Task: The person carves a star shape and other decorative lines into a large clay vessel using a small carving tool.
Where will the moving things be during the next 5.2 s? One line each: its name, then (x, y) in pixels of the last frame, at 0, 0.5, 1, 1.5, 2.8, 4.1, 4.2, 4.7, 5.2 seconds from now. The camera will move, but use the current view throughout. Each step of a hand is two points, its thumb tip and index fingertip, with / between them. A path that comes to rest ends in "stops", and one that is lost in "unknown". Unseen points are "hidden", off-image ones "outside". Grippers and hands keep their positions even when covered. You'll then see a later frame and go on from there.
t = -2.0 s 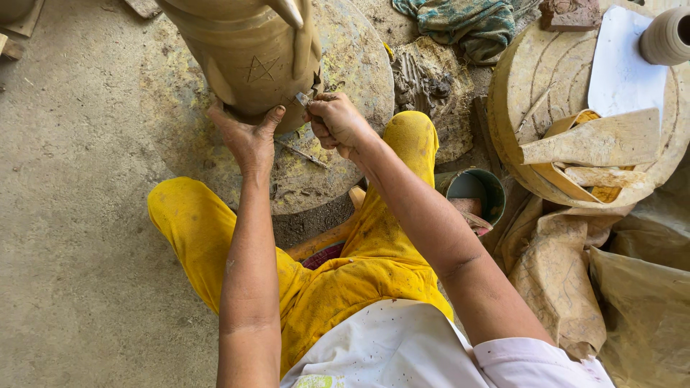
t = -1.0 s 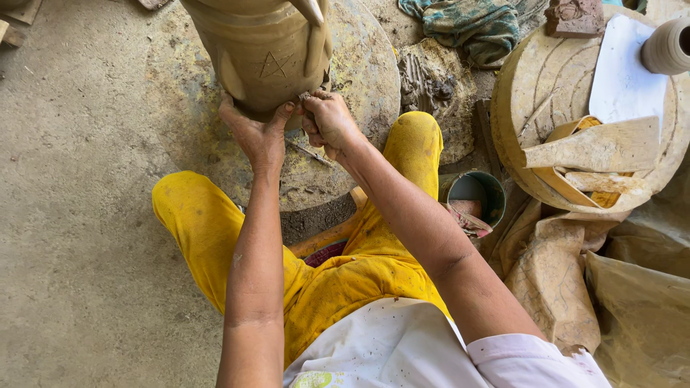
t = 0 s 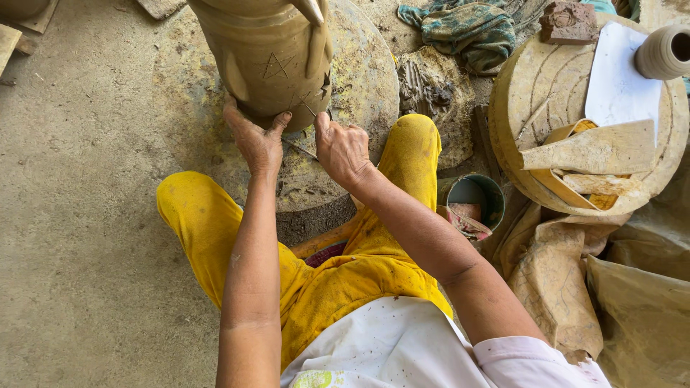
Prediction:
left hand: (290, 114)/(232, 92) (290, 114)/(232, 93) (289, 116)/(232, 93) (288, 114)/(231, 92) (292, 109)/(228, 93) (296, 116)/(231, 81) (295, 115)/(231, 81) (292, 118)/(228, 79) (288, 119)/(225, 77)
right hand: (325, 129)/(326, 129) (324, 129)/(323, 131) (323, 128)/(323, 127) (320, 118)/(320, 122) (322, 131)/(324, 138) (328, 120)/(322, 129) (328, 120)/(322, 130) (326, 119)/(320, 128) (319, 116)/(314, 125)

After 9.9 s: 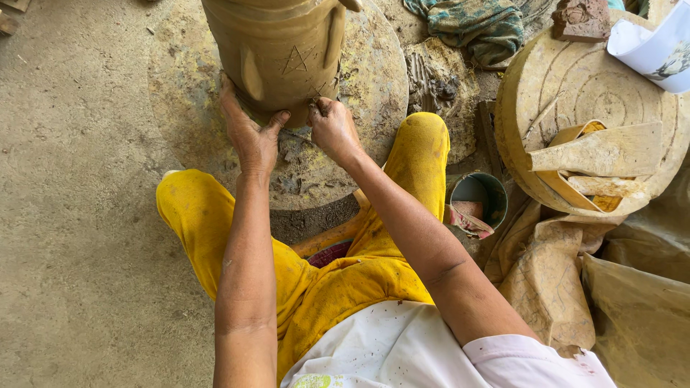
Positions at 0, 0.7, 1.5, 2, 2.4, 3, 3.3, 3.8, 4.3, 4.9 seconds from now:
small metal carving knife: (315, 103) (314, 110) (316, 111) (315, 109) (312, 106) (311, 103) (309, 103) (317, 123) (317, 111) (316, 110)
large clay vessel: (277, 55) (274, 54) (272, 51) (271, 50) (270, 50) (272, 53) (273, 56) (272, 55) (266, 50) (265, 49)
left hand: (288, 116)/(229, 75) (301, 112)/(220, 82) (307, 113)/(218, 78) (306, 113)/(218, 81) (304, 112)/(218, 80) (306, 111)/(218, 80) (303, 110)/(219, 81) (303, 114)/(215, 83) (299, 113)/(218, 78) (301, 113)/(220, 77)
right hand: (315, 106)/(310, 121) (317, 118)/(312, 132) (318, 123)/(328, 129) (320, 121)/(328, 130) (317, 115)/(325, 129) (311, 111)/(321, 115) (311, 110)/(320, 119) (321, 132)/(321, 146) (325, 116)/(323, 130) (324, 114)/(322, 126)

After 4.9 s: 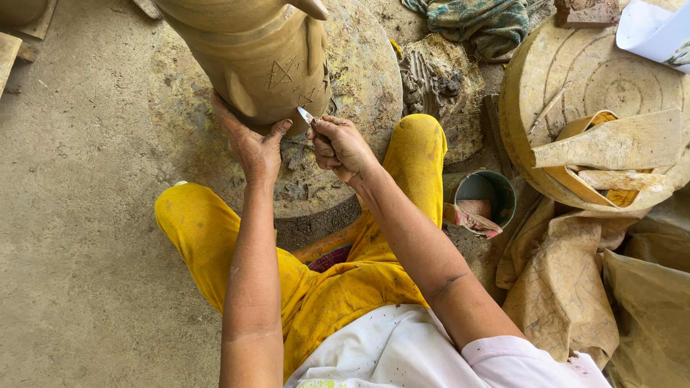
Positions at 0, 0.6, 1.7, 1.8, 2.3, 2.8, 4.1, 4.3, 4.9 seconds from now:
small metal carving knife: (307, 117) (304, 115) (293, 110) (292, 111) (296, 120) (311, 114) (307, 109) (306, 110) (296, 113)
left hand: (296, 120)/(214, 91) (294, 119)/(213, 80) (292, 116)/(214, 84) (290, 115)/(215, 84) (295, 116)/(213, 81) (290, 118)/(209, 76) (290, 121)/(212, 78) stops
right hand: (316, 121)/(315, 133) (312, 118)/(309, 130) (299, 109)/(292, 122) (297, 108)/(289, 121) (302, 125)/(296, 134) (317, 119)/(316, 136) (310, 114)/(310, 131) (308, 113)/(309, 129) (297, 110)/(298, 126)

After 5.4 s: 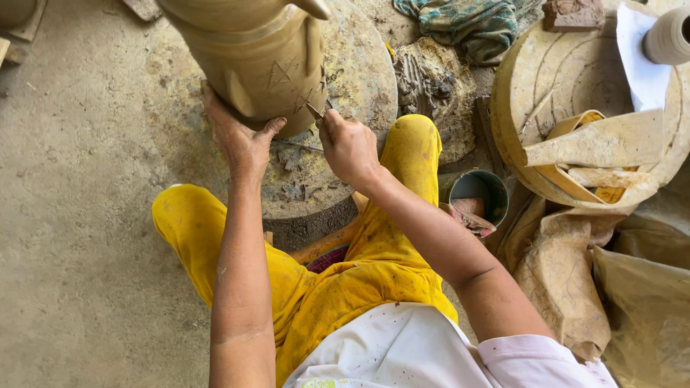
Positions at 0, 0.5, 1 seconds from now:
right hand: (320, 125)/(327, 134) (316, 119)/(324, 120) (317, 117)/(323, 115)

